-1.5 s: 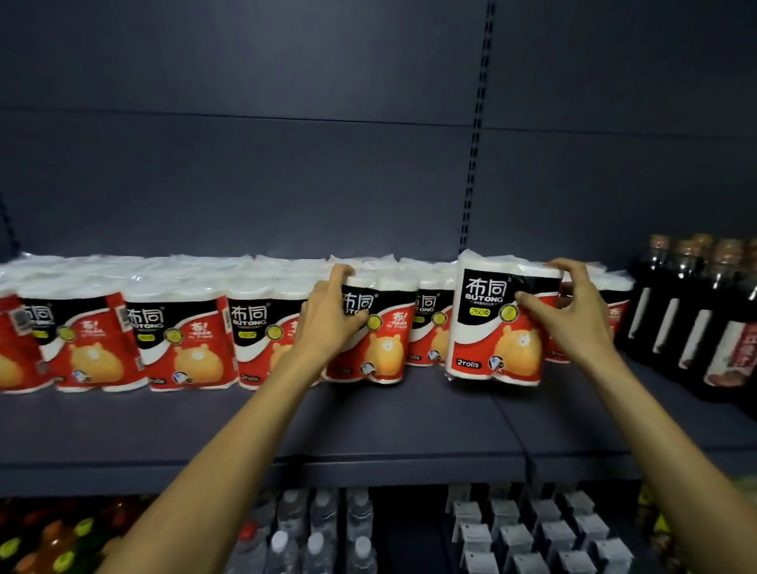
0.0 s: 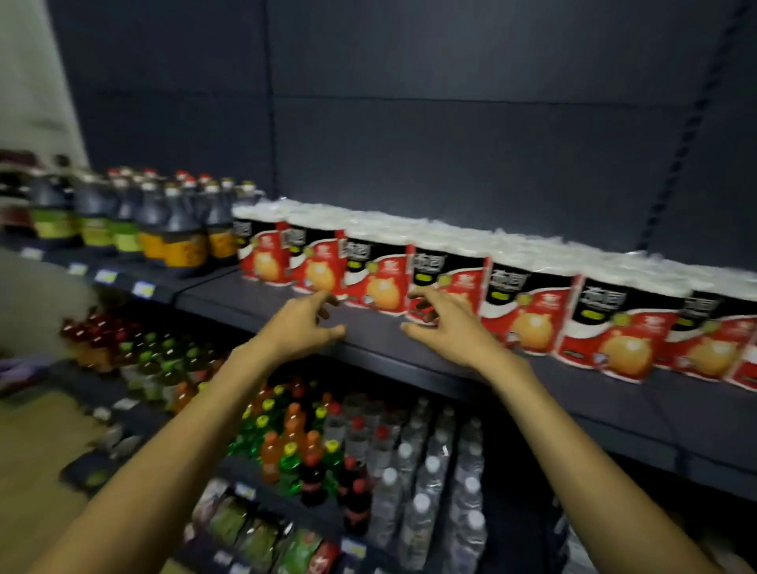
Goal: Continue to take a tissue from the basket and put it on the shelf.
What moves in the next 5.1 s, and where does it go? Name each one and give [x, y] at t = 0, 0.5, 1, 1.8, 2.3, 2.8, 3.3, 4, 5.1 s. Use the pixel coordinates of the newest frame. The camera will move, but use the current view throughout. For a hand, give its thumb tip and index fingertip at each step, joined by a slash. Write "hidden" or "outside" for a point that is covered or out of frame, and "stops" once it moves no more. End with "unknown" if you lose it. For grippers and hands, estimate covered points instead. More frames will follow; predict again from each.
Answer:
left hand: [349, 330]/[336, 306] outside outside outside outside outside outside outside outside
right hand: [401, 325]/[407, 294] [111, 467]/[119, 437] outside outside outside outside outside outside [87, 569]/[81, 563]

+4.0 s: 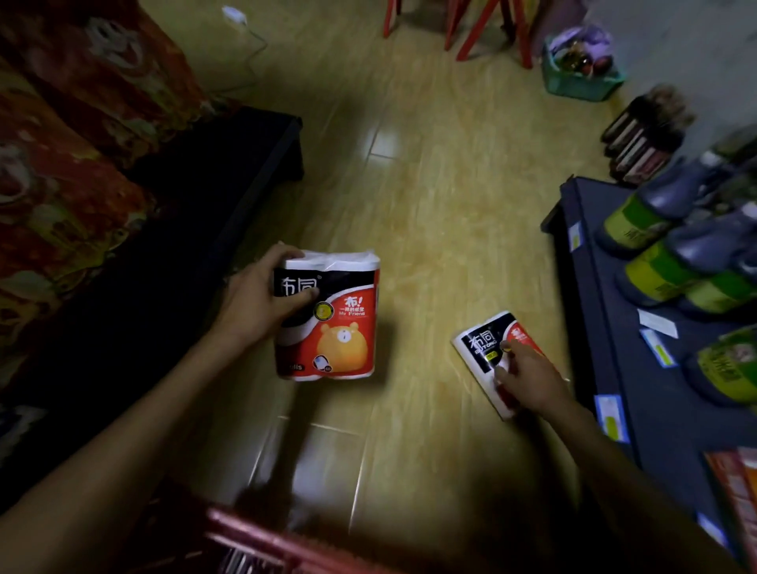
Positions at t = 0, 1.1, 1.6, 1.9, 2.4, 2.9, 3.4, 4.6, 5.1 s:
red and black tissue pack: [328, 316] [457, 329] [437, 288] outside hidden hidden hidden hidden hidden
red and black tissue pack: [502, 361] [511, 366] [520, 296] [626, 222] hidden hidden hidden hidden hidden
left hand: [319, 292]/[305, 259] [427, 311]/[418, 290] [396, 271]/[386, 246] [366, 94]/[333, 41] unknown
right hand: [497, 371]/[502, 348] [505, 336]/[506, 319] [538, 269]/[552, 244] [688, 158]/[727, 106] unknown

